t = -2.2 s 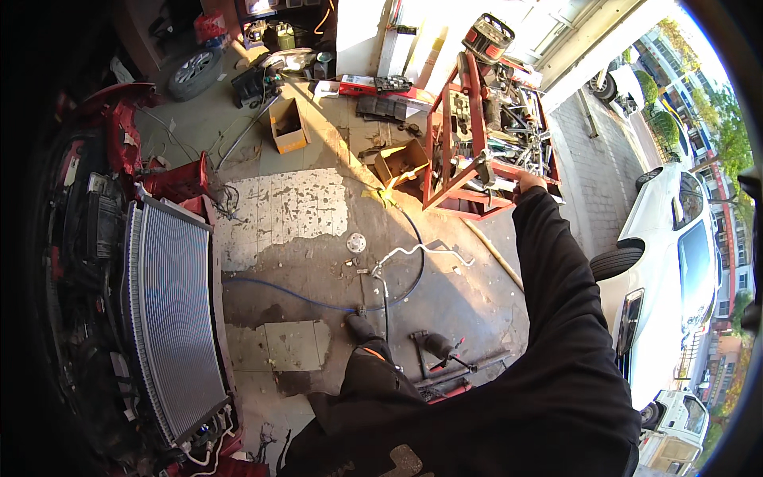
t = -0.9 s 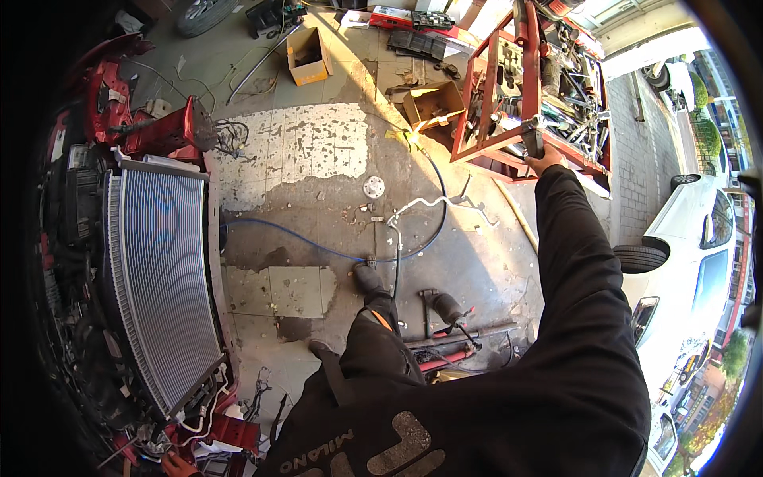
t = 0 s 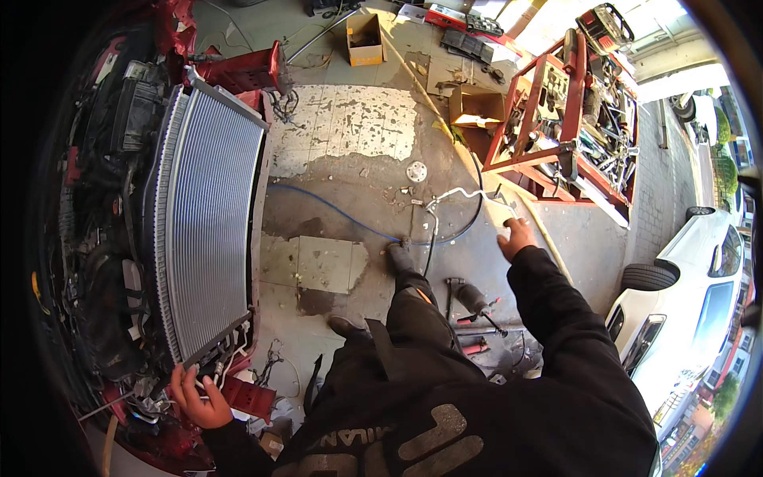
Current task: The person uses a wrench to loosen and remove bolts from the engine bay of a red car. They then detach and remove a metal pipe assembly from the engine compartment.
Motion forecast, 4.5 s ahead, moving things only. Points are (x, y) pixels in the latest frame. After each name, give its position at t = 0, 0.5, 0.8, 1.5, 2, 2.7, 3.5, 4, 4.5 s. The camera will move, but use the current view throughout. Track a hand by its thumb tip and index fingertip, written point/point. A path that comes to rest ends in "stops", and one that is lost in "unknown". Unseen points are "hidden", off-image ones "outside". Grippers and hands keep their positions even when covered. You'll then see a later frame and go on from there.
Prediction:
bent silver AC pipe with black hose: (434, 202) (434, 202) (433, 203) (389, 244) (221, 380) (167, 441) (162, 433) (162, 427) (163, 424)
left hand: (196, 380)/(185, 371) (314, 369)/(308, 352) (326, 398)/(320, 390) (333, 342)/(333, 336) (234, 412)/(256, 407) (224, 470)/(239, 464) (210, 464)/(214, 441) (216, 452)/(219, 444) (218, 451)/(223, 442)
right hand: (502, 235)/(508, 223) (433, 273)/(443, 269) (427, 245)/(438, 246) (421, 298)/(428, 304) (356, 403)/(374, 396) (216, 441)/(210, 435) (188, 390)/(183, 376) (192, 391)/(187, 377) (193, 396)/(183, 378)

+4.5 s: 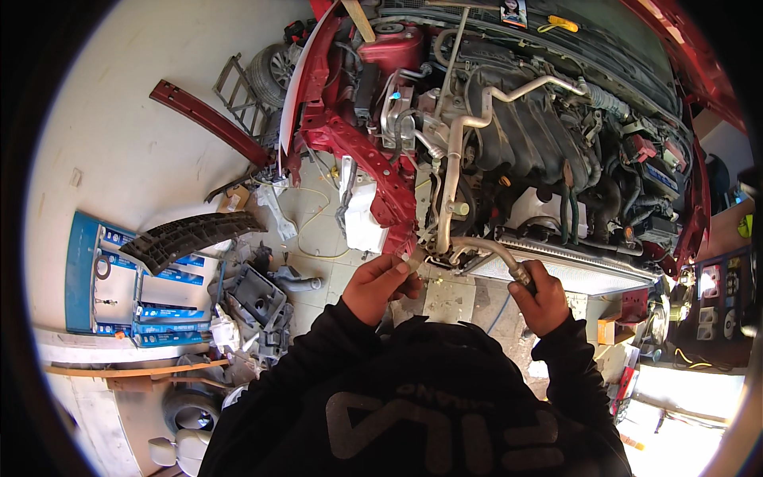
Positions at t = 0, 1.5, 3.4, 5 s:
bent silver AC pipe with black hose: (451, 191) (448, 190) (516, 187) (521, 181)
left hand: (401, 264)/(412, 274) (399, 261)/(410, 272) (427, 268)/(427, 283) (412, 283)/(417, 283)
right hand: (510, 286)/(521, 274) (508, 284)/(517, 275) (521, 265)/(525, 272) (521, 240)/(526, 251)

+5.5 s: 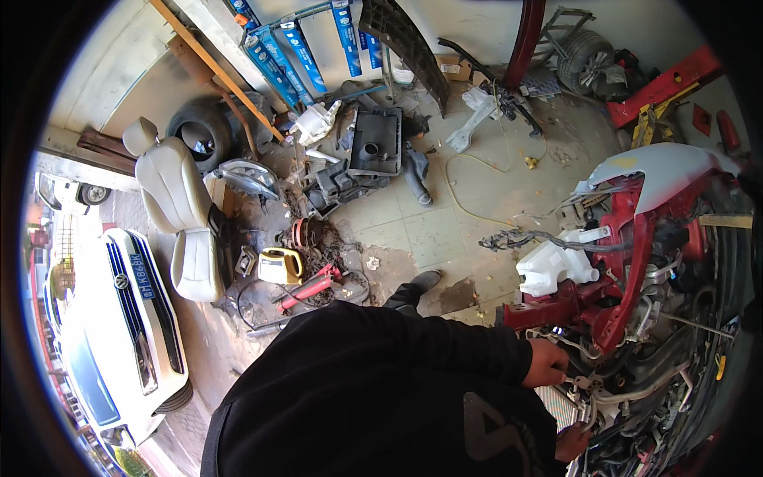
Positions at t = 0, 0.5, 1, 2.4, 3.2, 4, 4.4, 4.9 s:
bent silver AC pipe with black hose: (626, 397) (627, 396) (637, 391) (619, 378) (602, 396) (504, 205) (445, 172) (437, 198)
left hand: (560, 380)/(554, 375) (563, 381)/(557, 376) (561, 371)/(562, 373) (400, 320)/(390, 312) (350, 299)/(343, 295) (339, 199)/(337, 202) (326, 176)/(325, 179) (336, 164)/(331, 170)
right hand: (583, 420)/(575, 423) (576, 423)/(572, 422) (567, 427)/(561, 431) (570, 416)/(564, 415) (517, 409)/(519, 414) (418, 252)/(433, 263) (405, 210)/(416, 217) (403, 233)/(410, 238)

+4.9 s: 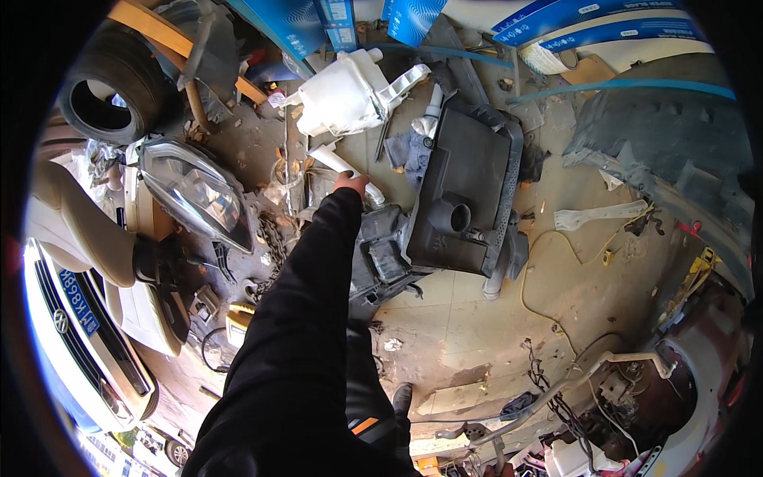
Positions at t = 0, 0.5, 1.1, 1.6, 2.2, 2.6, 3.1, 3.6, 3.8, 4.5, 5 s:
bent silver AC pipe with black hose: (536, 405) (532, 400) (530, 424) outside hidden hidden hidden hidden hidden outside outside
white plastic washer filler neck with cap: (346, 171) (338, 162) (290, 331) hidden hidden hidden hidden hidden hidden outside outside
left hand: (365, 175)/(350, 175) (361, 176)/(346, 163) (358, 344)/(333, 293) outside outside outside outside outside outside outside outside
right hand: (489, 467)/(492, 469) (487, 463)/(491, 466) outside outside unknown

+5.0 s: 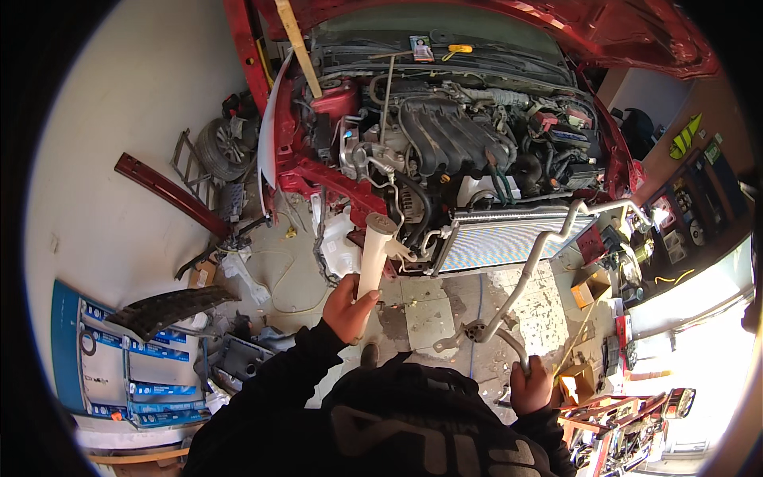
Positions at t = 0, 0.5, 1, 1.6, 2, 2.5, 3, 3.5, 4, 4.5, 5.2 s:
bent silver AC pipe with black hose: (521, 284) (549, 283) (555, 297) (505, 215) (428, 206) (400, 208) (404, 222) (416, 225) (437, 223) (468, 235) (530, 268)
white plastic washer filler neck with cap: (373, 260) (444, 146) (478, 105) (474, 112) stops
left hand: (376, 293)/(372, 285) (445, 150)/(437, 139) (488, 128)/(481, 116) (447, 223)/(448, 222) (410, 266)/(420, 265) (382, 269)/(391, 274) (380, 281)/(387, 283) (403, 284)/(402, 286) (412, 265)/(419, 274) (401, 271)/(407, 279) (412, 322)/(403, 315)
right hand: (516, 365)/(524, 375) (524, 354)/(529, 367) (518, 361)/(523, 372) (529, 286)/(538, 285) (489, 262)/(500, 262) (460, 272)/(473, 273) (453, 292)/(467, 291) (473, 291)/(487, 290) (489, 286)/(499, 283) (507, 294)/(515, 290) (540, 318)/(546, 318)

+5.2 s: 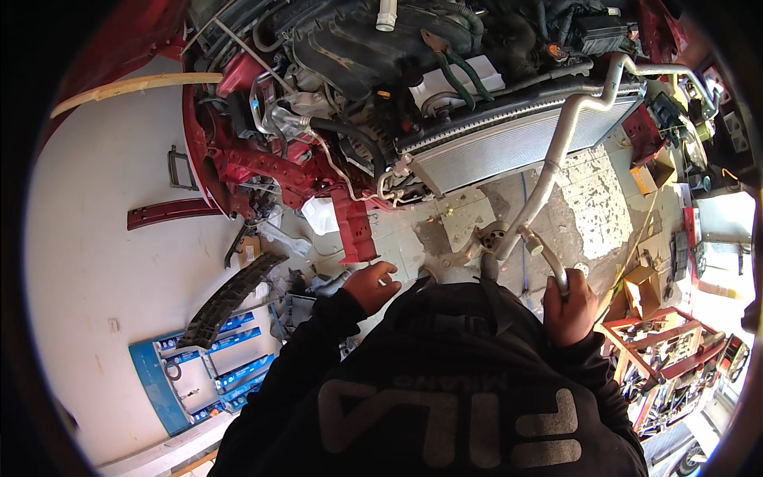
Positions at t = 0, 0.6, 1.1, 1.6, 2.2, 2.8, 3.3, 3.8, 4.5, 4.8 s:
bent silver AC pipe with black hose: (536, 200) (499, 176) (398, 188) (380, 190) (368, 195) (375, 194) (390, 189) (458, 153) (440, 122) (561, 158)
left hand: (397, 285)/(391, 273) (399, 271)/(399, 259) (398, 268)/(399, 250) (380, 273)/(378, 264) (371, 274)/(374, 261) (362, 292)/(358, 252) (339, 258)/(364, 250) (364, 268)/(349, 217) (349, 296)/(393, 161) (444, 215)/(493, 169)
right hand: (551, 282)/(561, 281) (542, 260)/(554, 253) (495, 260)/(510, 252) (474, 260)/(490, 254) (455, 267)/(470, 263) (450, 268)/(464, 261) (456, 267)/(468, 261) (483, 246)/(493, 252) (479, 277)/(505, 272) (469, 281)/(500, 283)

